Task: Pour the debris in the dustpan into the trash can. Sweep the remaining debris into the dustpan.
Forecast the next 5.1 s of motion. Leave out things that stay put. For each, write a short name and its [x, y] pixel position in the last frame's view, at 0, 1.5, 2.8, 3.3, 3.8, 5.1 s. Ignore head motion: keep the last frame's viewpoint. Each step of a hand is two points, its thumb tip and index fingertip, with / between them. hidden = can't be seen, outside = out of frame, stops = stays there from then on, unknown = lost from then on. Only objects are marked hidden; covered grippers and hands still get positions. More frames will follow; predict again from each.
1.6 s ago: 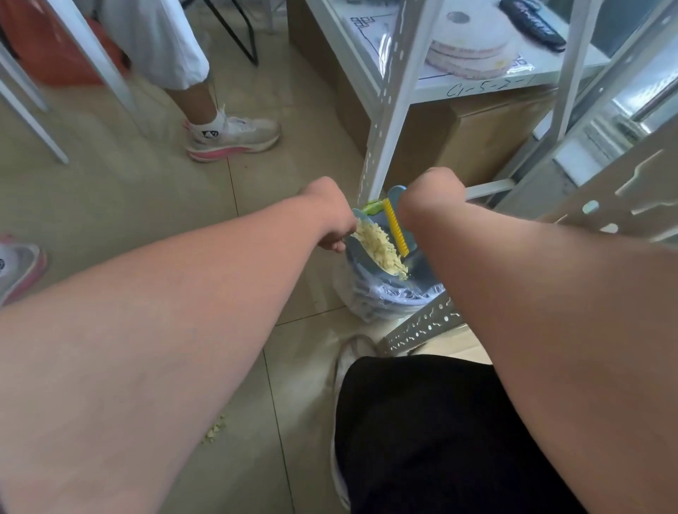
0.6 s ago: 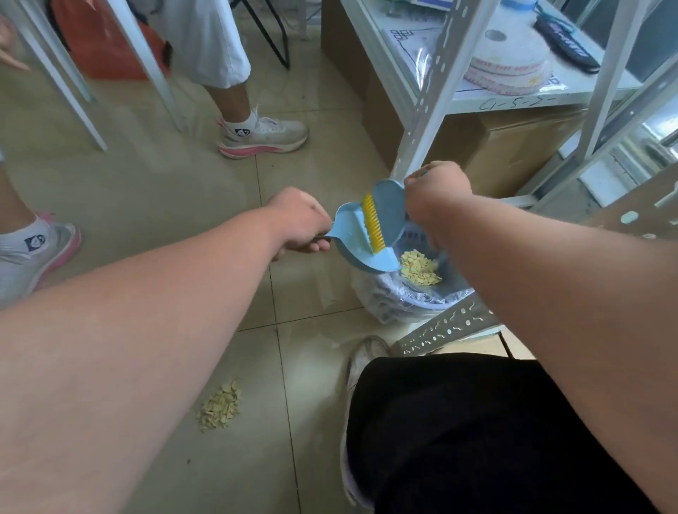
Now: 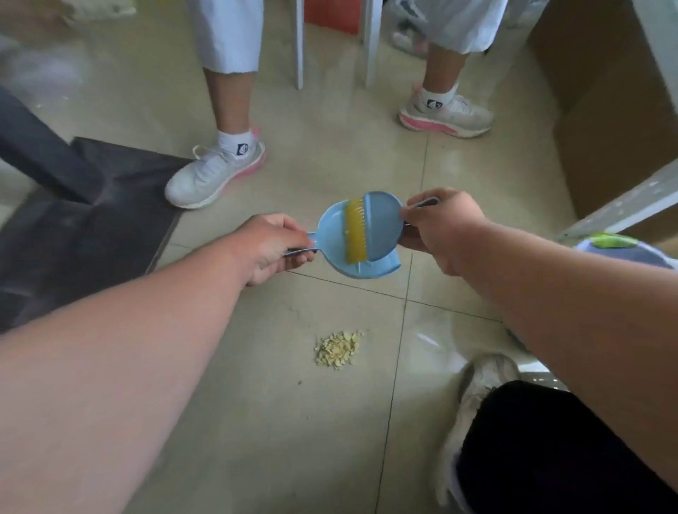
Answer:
small blue dustpan: [341, 240] [231, 333] [239, 351] [270, 359] [282, 356] [259, 344]
blue hand brush with yellow bristles: [375, 227] [284, 301] [321, 318] [367, 324] [332, 332] [321, 315]
pile of pale yellow debris: [337, 349] [337, 349] [337, 349] [337, 349] [326, 347] [263, 351]
left hand: [312, 247]/[299, 235] [197, 351]/[196, 337] [205, 366]/[196, 376] [227, 366]/[221, 367] [236, 371]/[240, 371] [219, 359]/[230, 357]
right hand: [401, 216]/[406, 208] [294, 326]/[283, 315] [342, 334]/[321, 326] [371, 336]/[369, 321] [333, 345]/[333, 331] [322, 327]/[324, 318]

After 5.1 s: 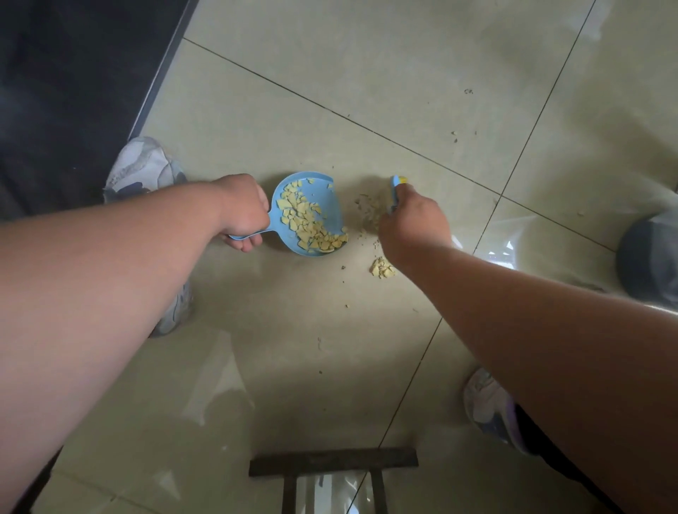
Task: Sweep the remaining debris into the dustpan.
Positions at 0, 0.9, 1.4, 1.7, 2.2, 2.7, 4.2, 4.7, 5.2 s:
small blue dustpan: [306, 213] [280, 214] [290, 205] [284, 214] [261, 177] [269, 198] [252, 163] [259, 170] [240, 149]
blue hand brush with yellow bristles: [396, 192] [374, 164] [288, 206] [293, 184] [360, 156] [350, 230] [330, 223] [399, 229] [277, 245]
pile of pale yellow debris: [305, 221] [279, 224] [274, 213] [284, 225] [262, 195] [266, 213] [254, 182] [261, 188] [244, 169]
left hand: [254, 220]/[268, 221] [225, 222]/[237, 229] [244, 235]/[254, 238] [242, 233]/[250, 243] [215, 200]/[223, 206] [223, 212]/[231, 217] [211, 212]/[211, 208] [210, 216]/[213, 210] [190, 191]/[210, 192]
right hand: [395, 208]/[397, 197] [392, 179]/[376, 160] [293, 232]/[284, 209] [314, 206]/[294, 177] [365, 180]/[345, 164] [373, 258]/[350, 237] [347, 224]/[342, 216] [424, 227]/[417, 220] [291, 240]/[283, 234]

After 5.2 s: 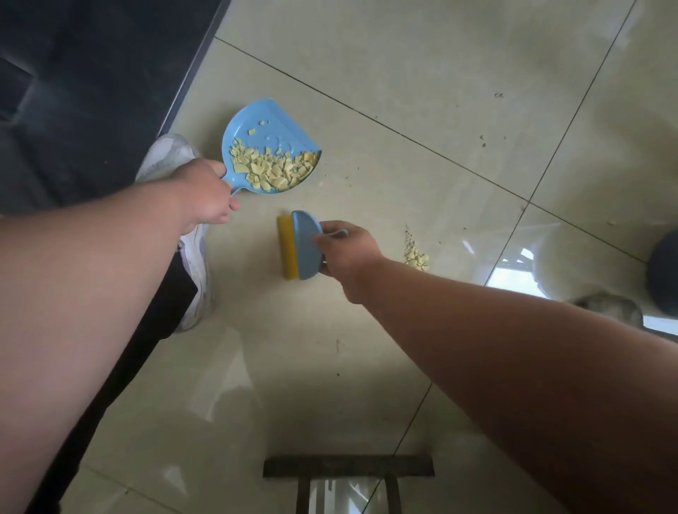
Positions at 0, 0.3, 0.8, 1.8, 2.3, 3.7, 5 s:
small blue dustpan: [268, 148] [281, 162] [337, 214] [363, 254] [337, 243] [306, 247] [325, 266]
blue hand brush with yellow bristles: [302, 245] [416, 227] [518, 181] [399, 241] [436, 215] [425, 227] [413, 261]
pile of pale yellow debris: [270, 168] [282, 180] [332, 227] [354, 268] [330, 255] [295, 255] [315, 274]
left hand: [217, 189]/[238, 190] [229, 203]/[243, 199] [281, 228]/[279, 231] [310, 259]/[314, 274] [281, 244]/[289, 258] [248, 245]/[250, 254] [269, 259]/[268, 267]
right hand: [316, 240]/[309, 234] [439, 231]/[436, 223] [541, 170]/[527, 170] [397, 265]/[401, 244] [444, 230]/[441, 214] [430, 246]/[430, 227] [410, 291]/[413, 268]

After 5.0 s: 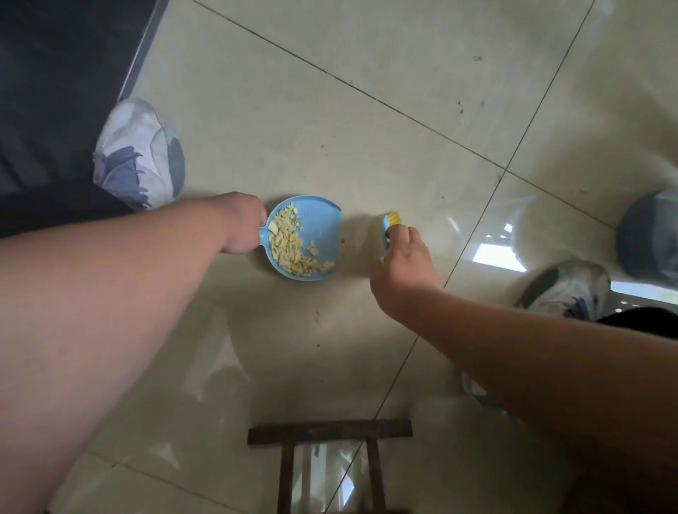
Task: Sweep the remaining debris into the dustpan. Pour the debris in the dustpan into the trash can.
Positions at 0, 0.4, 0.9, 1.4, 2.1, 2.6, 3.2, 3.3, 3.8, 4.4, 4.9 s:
small blue dustpan: [302, 237] [320, 233] [290, 240] [314, 250] [319, 263] [350, 198] outside outside outside outside outside
blue hand brush with yellow bristles: [389, 230] [343, 212] [418, 217] [394, 242] [334, 255] [425, 176] outside outside outside outside outside
pile of pale yellow debris: [291, 246] [315, 242] [279, 247] [301, 254] [311, 268] [340, 212] [573, 21] outside outside outside outside
left hand: [244, 231]/[242, 239] [277, 238]/[279, 243] [231, 235]/[230, 241] [259, 241]/[260, 249] [273, 259]/[269, 260] [288, 210]/[290, 225] outside/[575, 5] outside outside outside outside
right hand: [386, 260]/[389, 237] [353, 226]/[350, 209] [421, 236]/[423, 216] [404, 242]/[401, 232] [340, 264]/[342, 251] [443, 176]/[433, 159] outside outside outside outside outside

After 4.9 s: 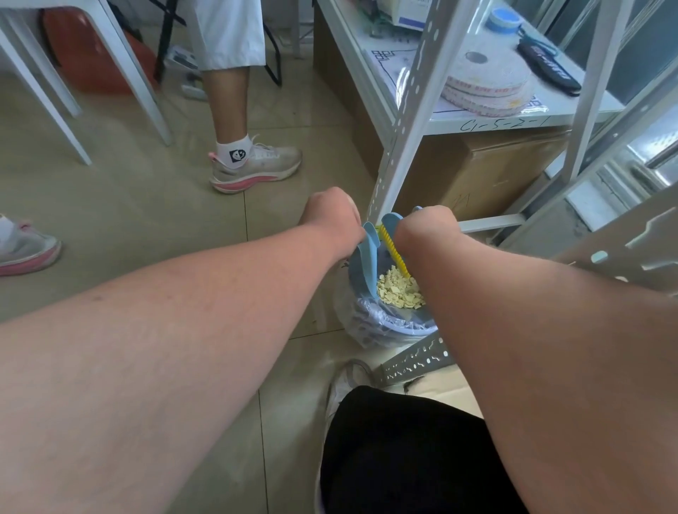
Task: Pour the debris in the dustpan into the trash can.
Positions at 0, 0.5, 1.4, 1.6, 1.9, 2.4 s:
small blue dustpan: [368, 262] [321, 241] [153, 291] [167, 297] [172, 300] [187, 336]
blue hand brush with yellow bristles: [393, 241] [355, 223] [120, 318] [130, 330] [143, 330] [237, 304]
left hand: [356, 230]/[360, 230] [276, 231]/[281, 231] [84, 319]/[108, 315] [106, 327]/[122, 324] [127, 330]/[139, 325] [154, 355]/[159, 347]
right hand: [413, 237]/[403, 229] [367, 188]/[366, 188] [140, 315]/[142, 326] [132, 338]/[141, 334] [139, 336]/[155, 331] [185, 332]/[184, 320]

